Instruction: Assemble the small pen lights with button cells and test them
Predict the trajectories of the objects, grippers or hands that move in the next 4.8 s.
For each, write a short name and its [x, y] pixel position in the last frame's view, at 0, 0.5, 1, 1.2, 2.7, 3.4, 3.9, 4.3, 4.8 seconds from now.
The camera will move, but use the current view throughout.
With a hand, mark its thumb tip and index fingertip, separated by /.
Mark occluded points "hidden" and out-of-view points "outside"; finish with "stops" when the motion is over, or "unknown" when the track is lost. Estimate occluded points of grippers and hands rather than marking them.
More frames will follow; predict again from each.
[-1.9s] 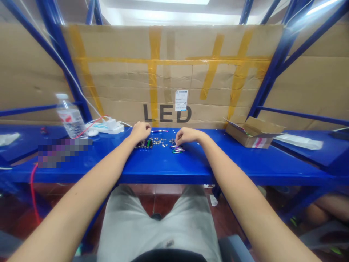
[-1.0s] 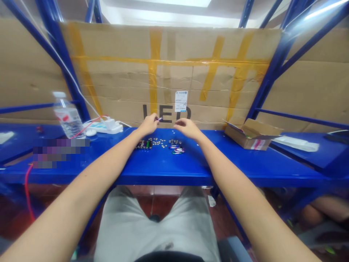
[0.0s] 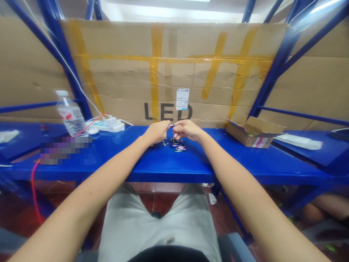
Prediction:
purple pen light body: [170, 127] [171, 129] [169, 132] [169, 131] hidden [148, 136] [146, 135] [138, 137] [135, 140]

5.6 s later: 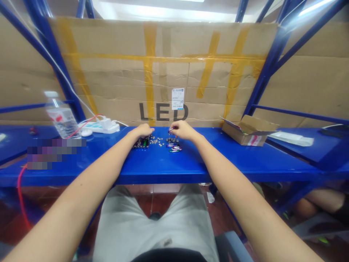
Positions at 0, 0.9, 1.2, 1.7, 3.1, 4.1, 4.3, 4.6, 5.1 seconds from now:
thin purple pen light part: [170, 131] [170, 131] [171, 131] [170, 132] [168, 124] [172, 130] [173, 132] [174, 138] hidden
left hand: [155, 130]/[150, 136] [163, 129]/[159, 138] [165, 131]/[164, 137] [164, 144]/[165, 141] [166, 127]/[164, 126] [164, 130]/[165, 128] [164, 133]/[167, 133] [168, 139]/[169, 140] [153, 122]/[153, 126]
right hand: [172, 131]/[170, 133] [171, 132]/[170, 134] [172, 132]/[170, 134] [171, 132]/[171, 134] [168, 123]/[170, 121] [171, 133]/[174, 131] [175, 134]/[175, 134] [176, 139]/[175, 139] [178, 131]/[183, 134]

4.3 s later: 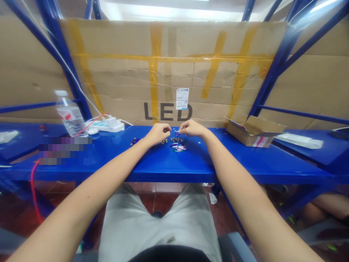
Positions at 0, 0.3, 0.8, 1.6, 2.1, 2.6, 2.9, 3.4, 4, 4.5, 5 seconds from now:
dark pen light body: hidden hidden hidden hidden hidden [151, 139] [151, 138] [170, 126] [167, 139] stops
left hand: [168, 132]/[171, 132] [172, 138]/[172, 139] [157, 122]/[157, 125] [144, 120]/[140, 126] [150, 125]/[144, 130] [154, 140]/[154, 136] [154, 145]/[154, 136] [172, 135]/[171, 121] [154, 141]/[156, 141] stops
right hand: [179, 133]/[179, 134] [180, 138]/[178, 138] [182, 131]/[187, 133] [184, 138]/[187, 139] [183, 138]/[186, 139] [181, 134]/[184, 136] [181, 133]/[183, 135] [167, 130]/[172, 133] [168, 143]/[164, 140] [169, 144]/[165, 142] [168, 145]/[165, 143]

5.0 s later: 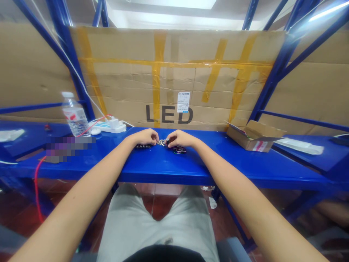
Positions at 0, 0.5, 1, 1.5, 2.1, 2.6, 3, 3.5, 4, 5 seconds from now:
dark pen light body: [167, 142] [168, 141] [173, 132] [173, 132] [173, 132] [173, 131] [173, 131] [174, 131] [170, 130] [170, 138]
left hand: [154, 144]/[157, 142] [155, 142]/[155, 142] [170, 134]/[171, 133] [170, 133]/[171, 133] [170, 133]/[172, 132] [171, 132]/[173, 130] [171, 133]/[173, 130] [160, 126]/[163, 126] [153, 141]/[157, 141] [152, 144]/[156, 143]
right hand: [169, 147]/[166, 145] [170, 145]/[166, 143] [174, 133]/[169, 131] [173, 133]/[168, 132] [173, 133]/[168, 132] [172, 133]/[168, 131] [172, 133]/[168, 131] [173, 132]/[168, 131] [169, 134]/[167, 132] [171, 142]/[167, 139]

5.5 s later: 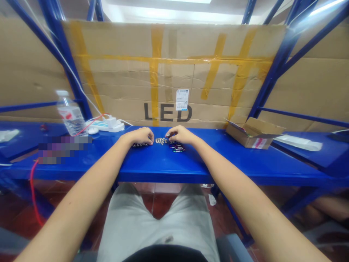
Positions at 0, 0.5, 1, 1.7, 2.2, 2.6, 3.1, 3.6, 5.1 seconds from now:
left hand: [151, 144]/[153, 143] [164, 131]/[165, 131] [168, 133]/[169, 133] [155, 138]/[159, 138] [154, 139]/[155, 141] [155, 139]/[156, 141] [154, 138]/[155, 140] [152, 140]/[154, 141] [166, 130]/[166, 128]

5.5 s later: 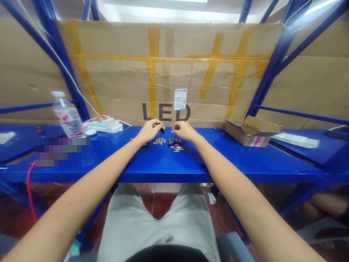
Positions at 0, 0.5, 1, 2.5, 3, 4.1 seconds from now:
dark pen light body: [162, 129] [162, 131] [165, 129] [167, 132] [169, 133] [164, 130]
left hand: [163, 125]/[164, 126] [164, 128]/[166, 128] [167, 132]/[167, 132] [167, 131]/[167, 134] [167, 135]/[168, 135] [166, 131]/[167, 131]
right hand: [173, 133]/[174, 132] [181, 139]/[180, 140] [170, 128]/[170, 130] [169, 131]/[173, 131] [173, 135]/[175, 133] [181, 145]/[181, 144]

